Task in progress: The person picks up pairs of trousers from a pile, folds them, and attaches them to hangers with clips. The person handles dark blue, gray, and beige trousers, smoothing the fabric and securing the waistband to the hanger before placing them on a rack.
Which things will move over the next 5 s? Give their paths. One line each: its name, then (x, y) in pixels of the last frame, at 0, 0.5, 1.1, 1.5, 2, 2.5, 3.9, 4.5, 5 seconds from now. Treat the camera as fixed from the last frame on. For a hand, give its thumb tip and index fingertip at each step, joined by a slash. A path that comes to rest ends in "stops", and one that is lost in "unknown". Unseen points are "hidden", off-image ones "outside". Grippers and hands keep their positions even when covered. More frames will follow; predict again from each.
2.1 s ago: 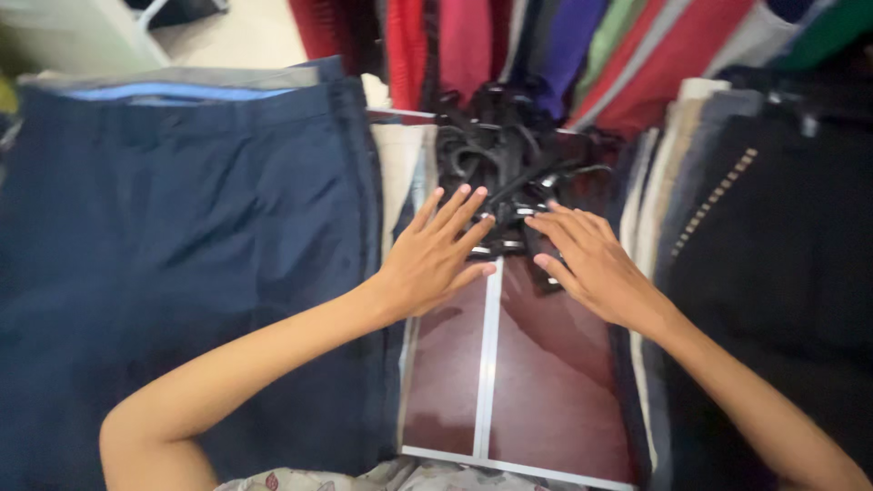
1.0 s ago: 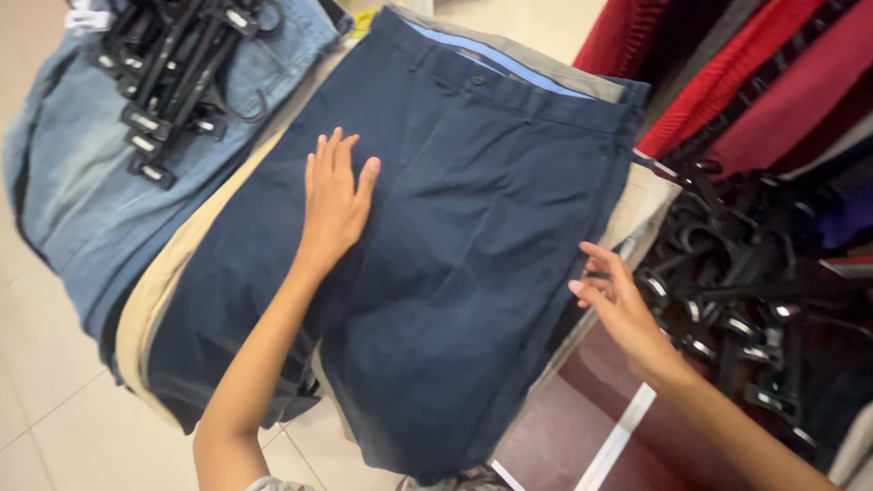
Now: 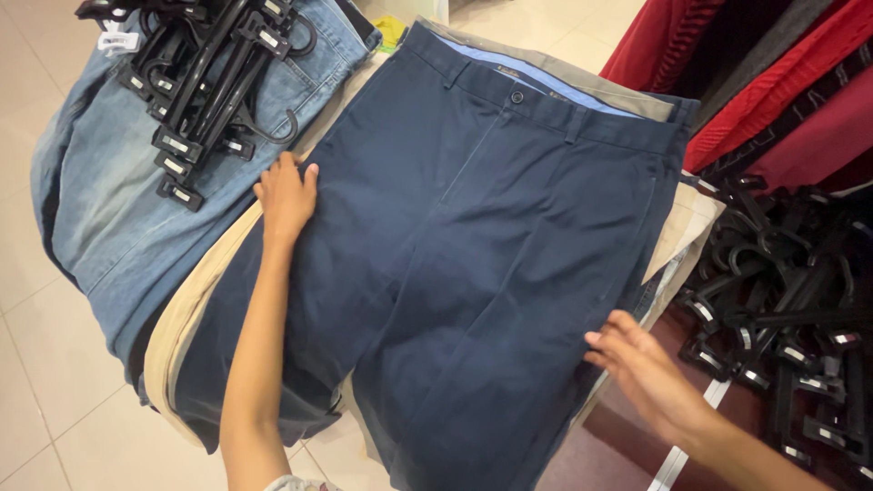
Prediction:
navy blue trousers: (450, 259) (455, 275) (480, 303) (510, 285) (481, 287) (500, 290) (513, 302) (493, 294) (479, 278)
left hand: (315, 167)/(296, 161) (295, 234)/(277, 214) (325, 216)/(330, 183) (376, 189)/(384, 142) (334, 376)/(300, 310) (352, 324)/(343, 295) (468, 364)/(455, 359) (435, 243)/(343, 169) (384, 200)/(321, 177)
right hand: (589, 329)/(589, 322) (560, 376)/(582, 385) (639, 353)/(605, 342) (767, 247)/(737, 243) (621, 390)/(615, 357) (752, 362)/(743, 366) (678, 421)/(652, 408) (690, 201)/(698, 188) (665, 212)/(675, 211)

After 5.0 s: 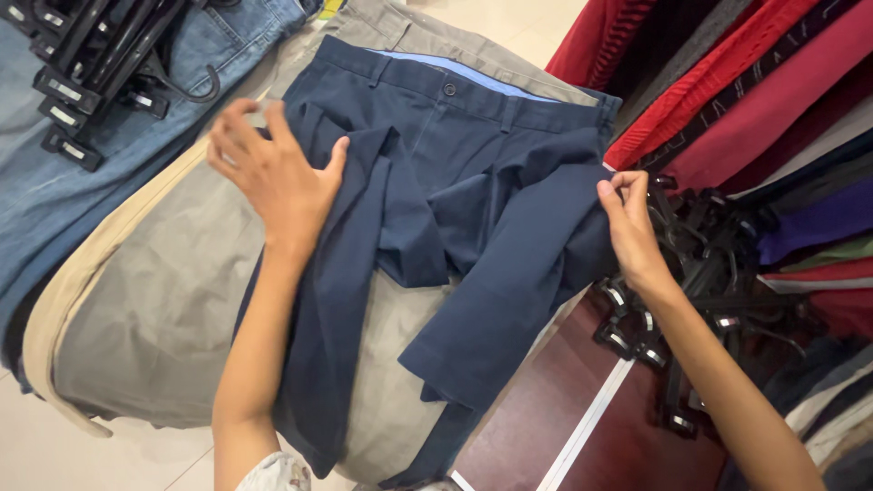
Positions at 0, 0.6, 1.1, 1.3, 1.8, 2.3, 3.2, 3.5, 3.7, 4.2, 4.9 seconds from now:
navy blue trousers: (430, 225) (429, 217) (429, 222) (434, 215) (474, 254) (632, 354) (660, 458) (667, 445) (642, 430) stops
left hand: (342, 142)/(278, 106) (326, 142)/(231, 111) (322, 147)/(309, 152) (320, 141)/(312, 130) (373, 164)/(368, 145) (598, 246)/(593, 218) (603, 353)/(568, 311) (677, 311)/(697, 284) (643, 294)/(656, 267) (611, 303)/(609, 287) (611, 296)/(619, 283)
right hand: (602, 181)/(611, 183) (578, 205)/(564, 203) (576, 208)/(563, 201) (574, 212)/(561, 205) (641, 239)/(629, 229) (851, 387)/(838, 362) outside (806, 395)/(822, 378) (748, 391)/(764, 364) (756, 403)/(753, 375) (764, 364)/(774, 350)

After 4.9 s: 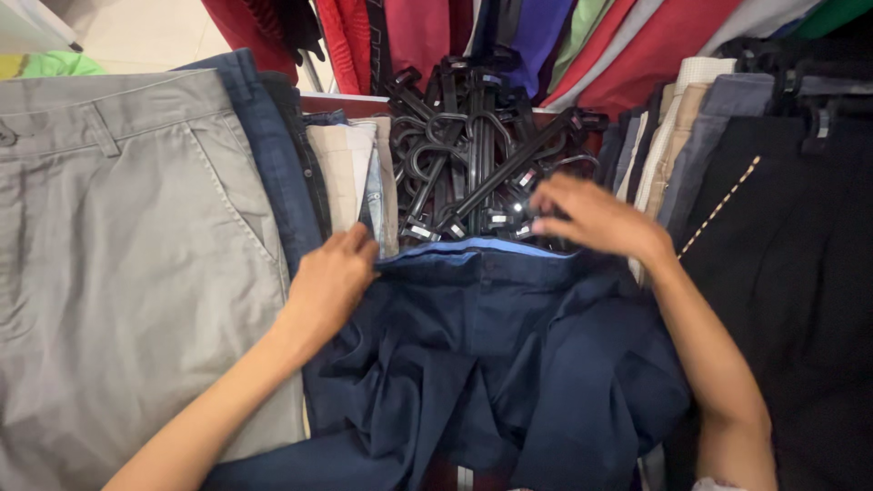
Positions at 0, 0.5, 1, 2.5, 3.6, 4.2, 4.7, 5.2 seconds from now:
navy blue trousers: (477, 368) (468, 367) (465, 364) (450, 363) stops
black clip hanger: (507, 169) (491, 175) (458, 134) (450, 221) (481, 216) (482, 219) (480, 223) (479, 227)
left hand: (373, 275)/(369, 258) (375, 257)/(362, 239) (367, 231)/(337, 190) (366, 220)/(352, 223) (377, 247)/(372, 237) (376, 242)/(374, 238) (372, 238)/(368, 237) (372, 237)/(366, 237)
right hand: (535, 230)/(539, 209) (521, 165)/(495, 150) (504, 171)/(501, 138) (445, 219)/(444, 186) (404, 177)/(411, 174) (403, 186)/(413, 188) (401, 193)/(410, 192) (394, 203)/(406, 203)

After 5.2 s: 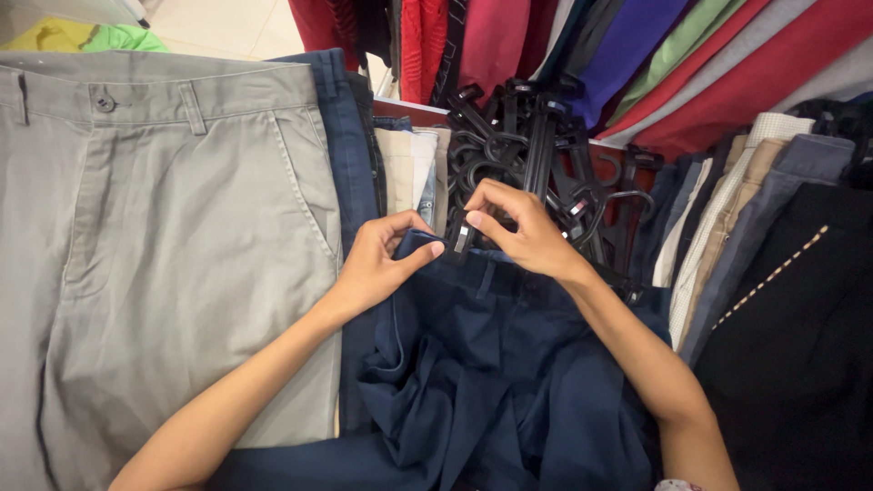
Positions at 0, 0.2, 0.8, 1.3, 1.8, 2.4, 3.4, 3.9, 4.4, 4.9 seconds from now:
navy blue trousers: (502, 375) (503, 374) (501, 375) (521, 394) (534, 394) (541, 394) (556, 387) (565, 391) stops
black clip hanger: (548, 251) (547, 252) (545, 256) (545, 252) (560, 254) (556, 252) (585, 241) (591, 244) (590, 249) (582, 248)
left hand: (439, 248)/(433, 247) (439, 248)/(433, 247) (437, 247)/(433, 245) (440, 238)/(435, 211) (552, 272)/(566, 240) (670, 276)/(668, 272) (700, 260)/(706, 256) (708, 265)/(713, 263) (704, 276)/(710, 272) (679, 267)/(701, 247)
right hand: (467, 217)/(476, 218) (465, 220)/(475, 219) (459, 231)/(464, 227) (550, 226)/(545, 215) (679, 291)/(671, 275) (677, 307)/(684, 291) (694, 314)/(696, 308) (701, 327)/(703, 315) (705, 311)/(708, 304) (704, 298)/(710, 290)

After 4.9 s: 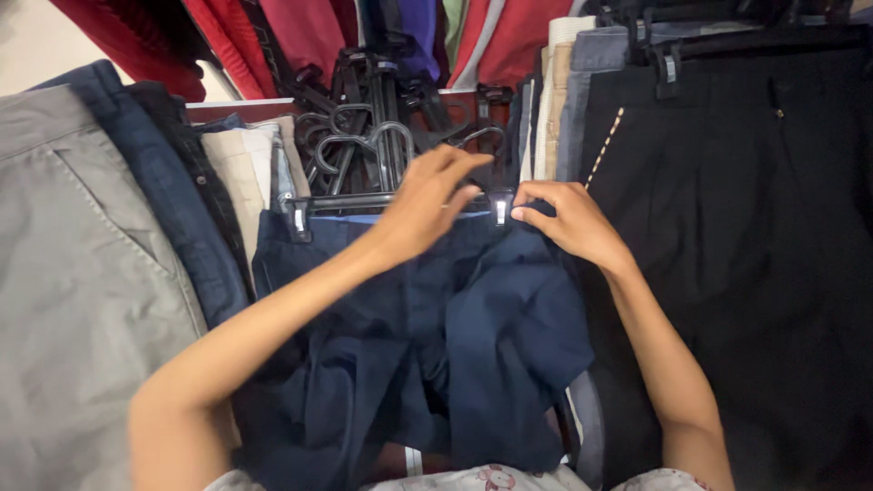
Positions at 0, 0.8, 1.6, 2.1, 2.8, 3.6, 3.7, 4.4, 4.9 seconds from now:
navy blue trousers: (420, 341) (415, 356) (395, 338) (397, 346) (380, 344) (385, 349) (386, 346) (403, 349) (402, 327)
black clip hanger: (398, 202) (411, 210) (408, 178) (404, 192) (389, 192) (383, 199) (381, 198) (394, 197) (394, 197)
left hand: (472, 193)/(481, 169) (280, 234)/(276, 216) (248, 195)/(246, 192) (282, 222)/(276, 206) (275, 220)/(271, 216) (271, 216)/(266, 207) (271, 219)/(265, 202) (307, 400)/(288, 374) (291, 240)/(282, 229)
right hand: (513, 214)/(519, 206) (495, 222)/(494, 198) (494, 200)/(493, 176) (485, 209)/(478, 185) (278, 182)/(287, 182) (313, 198)/(303, 188) (344, 207)/(333, 196) (488, 346)/(472, 343) (503, 210)/(487, 202)

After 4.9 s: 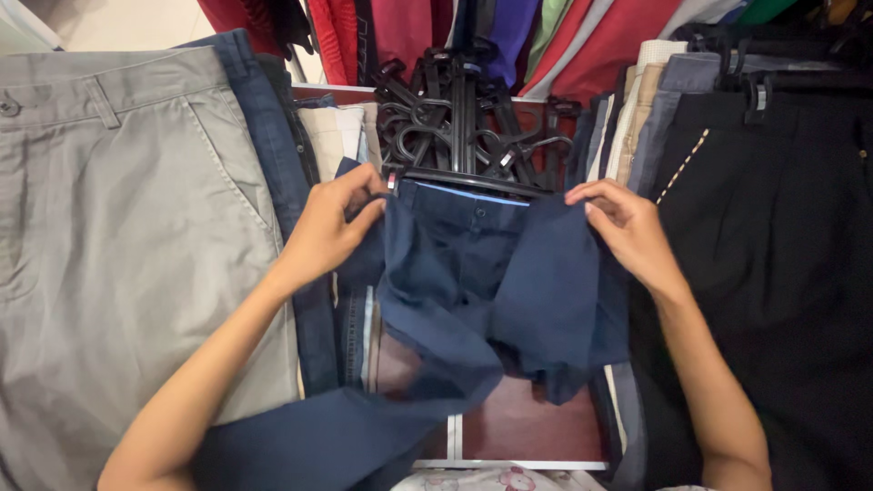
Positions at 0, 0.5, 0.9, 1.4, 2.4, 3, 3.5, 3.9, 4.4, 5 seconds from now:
left hand: (383, 210)/(377, 199) (407, 338)/(489, 348) (417, 409)/(476, 435) (415, 287)/(420, 282) (342, 302)/(342, 298) (366, 290)/(382, 263) (430, 305)/(427, 240) (376, 278)/(383, 233) (384, 220)/(357, 158) (385, 216)/(345, 177)
right hand: (580, 210)/(566, 201) (578, 272)/(543, 262) (568, 298)/(542, 282) (564, 296)/(556, 274) (565, 285)/(562, 267) (553, 296)/(552, 271) (544, 329)/(504, 267) (557, 286)/(554, 262) (570, 214)/(595, 200) (564, 238)/(602, 216)

